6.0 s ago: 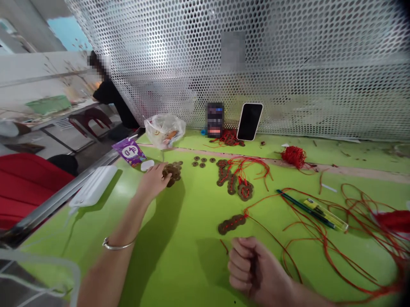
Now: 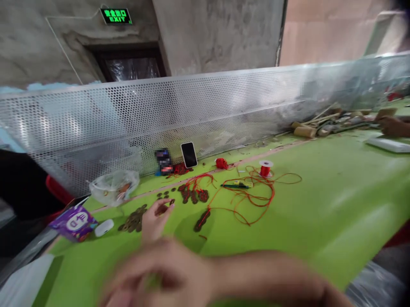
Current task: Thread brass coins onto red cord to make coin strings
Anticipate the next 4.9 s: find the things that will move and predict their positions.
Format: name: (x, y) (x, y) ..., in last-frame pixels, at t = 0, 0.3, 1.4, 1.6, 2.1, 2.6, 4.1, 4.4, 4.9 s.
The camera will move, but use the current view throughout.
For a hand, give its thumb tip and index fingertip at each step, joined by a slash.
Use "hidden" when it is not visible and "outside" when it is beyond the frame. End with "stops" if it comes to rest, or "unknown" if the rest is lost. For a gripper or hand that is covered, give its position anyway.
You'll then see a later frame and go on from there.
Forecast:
small stack of brass coins: (171, 203) (188, 207) (191, 220) (189, 221) (190, 223) (191, 220) (192, 217) stops
brass coin: hidden hidden hidden hidden (143, 229) (164, 213) (191, 216) hidden hidden
left hand: (175, 205)/(172, 202) (188, 213)/(185, 205) (142, 227)/(141, 226) (139, 230)/(140, 230) (144, 231)/(144, 230) (164, 211)/(164, 213) (194, 222)/(194, 212) (182, 228)/(178, 223) (178, 238)/(177, 241)
right hand: (115, 290)/(115, 301) (197, 201)/(197, 207) (191, 213)/(191, 221) (189, 215)/(191, 224) (191, 217)/(193, 224) (192, 214)/(194, 221) (193, 210)/(194, 219) stops

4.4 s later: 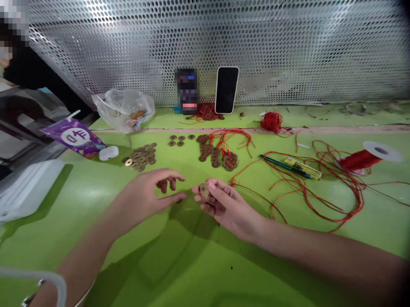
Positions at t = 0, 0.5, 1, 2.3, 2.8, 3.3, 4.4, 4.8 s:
small stack of brass coins: (204, 189) (203, 190) (203, 191) (203, 191) (198, 200) stops
brass coin: (177, 200) (180, 199) (179, 198) (185, 194) (197, 195) hidden hidden hidden
left hand: (185, 195)/(182, 184) (178, 201)/(177, 200) (182, 200)/(182, 197) (180, 190)/(175, 191) (194, 195)/(191, 197) (204, 204)/(207, 188) (162, 178)/(161, 172) (162, 178)/(161, 175)
right hand: (210, 187)/(208, 192) (208, 187)/(209, 192) (207, 187)/(208, 192) (207, 187)/(206, 192) (202, 195)/(200, 198) (205, 194)/(201, 195) (206, 201)/(202, 195) (204, 203)/(201, 196)

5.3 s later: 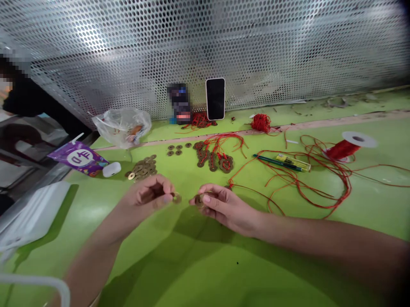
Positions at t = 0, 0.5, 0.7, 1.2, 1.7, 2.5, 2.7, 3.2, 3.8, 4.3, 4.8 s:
small stack of brass coins: (199, 200) (196, 205) (199, 206) (197, 205) (185, 179) (183, 152) (183, 152) (181, 153) (182, 154) (183, 154) (187, 151)
brass coin: (176, 198) (195, 205) hidden hidden hidden hidden hidden hidden hidden hidden hidden
left hand: (177, 193)/(171, 196) (191, 204)/(188, 206) (193, 204)/(194, 205) (200, 209)/(205, 199) (189, 184)/(188, 174) (188, 151)/(188, 150) (188, 152)/(188, 151) (188, 152)/(187, 153) (188, 152)/(188, 154) (188, 152)/(188, 154) (179, 153)/(174, 142)
right hand: (203, 200)/(200, 196) (200, 208)/(194, 202) (201, 208)/(195, 201) (200, 205)/(196, 195) (203, 187)/(197, 183) (199, 192)/(194, 191) (198, 193)/(193, 191) (197, 194)/(193, 193) (197, 194)/(193, 194) (195, 195)/(192, 196) (198, 199)/(192, 198)

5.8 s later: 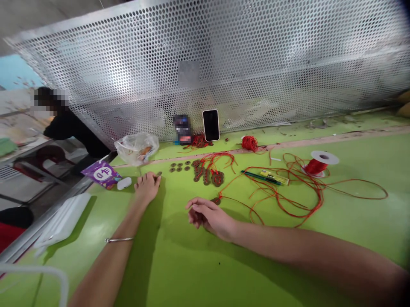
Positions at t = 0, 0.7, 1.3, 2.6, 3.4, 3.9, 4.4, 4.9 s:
handful of brass coins: hidden (151, 177) (142, 176) (203, 218) (210, 209) (208, 212) stops
left hand: (158, 177)/(156, 178) (155, 174)/(156, 177) (144, 170)/(148, 173) (206, 202)/(210, 206) (196, 203)/(198, 202) (200, 204)/(204, 203) (200, 206)/(202, 208) (202, 207)/(206, 204)
right hand: (190, 207)/(188, 209) (192, 207)/(192, 208) (193, 205)/(194, 206) (210, 198)/(198, 206) (211, 195)/(198, 195) (208, 196)/(194, 198) stops

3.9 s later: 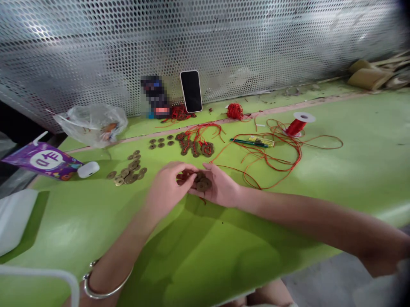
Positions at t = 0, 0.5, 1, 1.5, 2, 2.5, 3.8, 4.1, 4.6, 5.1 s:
left hand: (193, 175)/(197, 174) (193, 177)/(196, 178) (195, 178)/(199, 174) (192, 176)/(194, 176) (193, 175)/(197, 172) (197, 174)/(196, 172) (199, 178)/(199, 177) (199, 178)/(200, 177) (198, 178)/(195, 181) (205, 186)/(199, 181)
right hand: (200, 167)/(184, 171) (200, 166)/(185, 171) (199, 169)/(188, 171) (198, 174)/(186, 171) (194, 176)/(184, 170) (194, 173)/(188, 172) (201, 184)/(187, 166) (201, 185)/(188, 166) (202, 183)/(193, 159) (206, 192)/(186, 163)

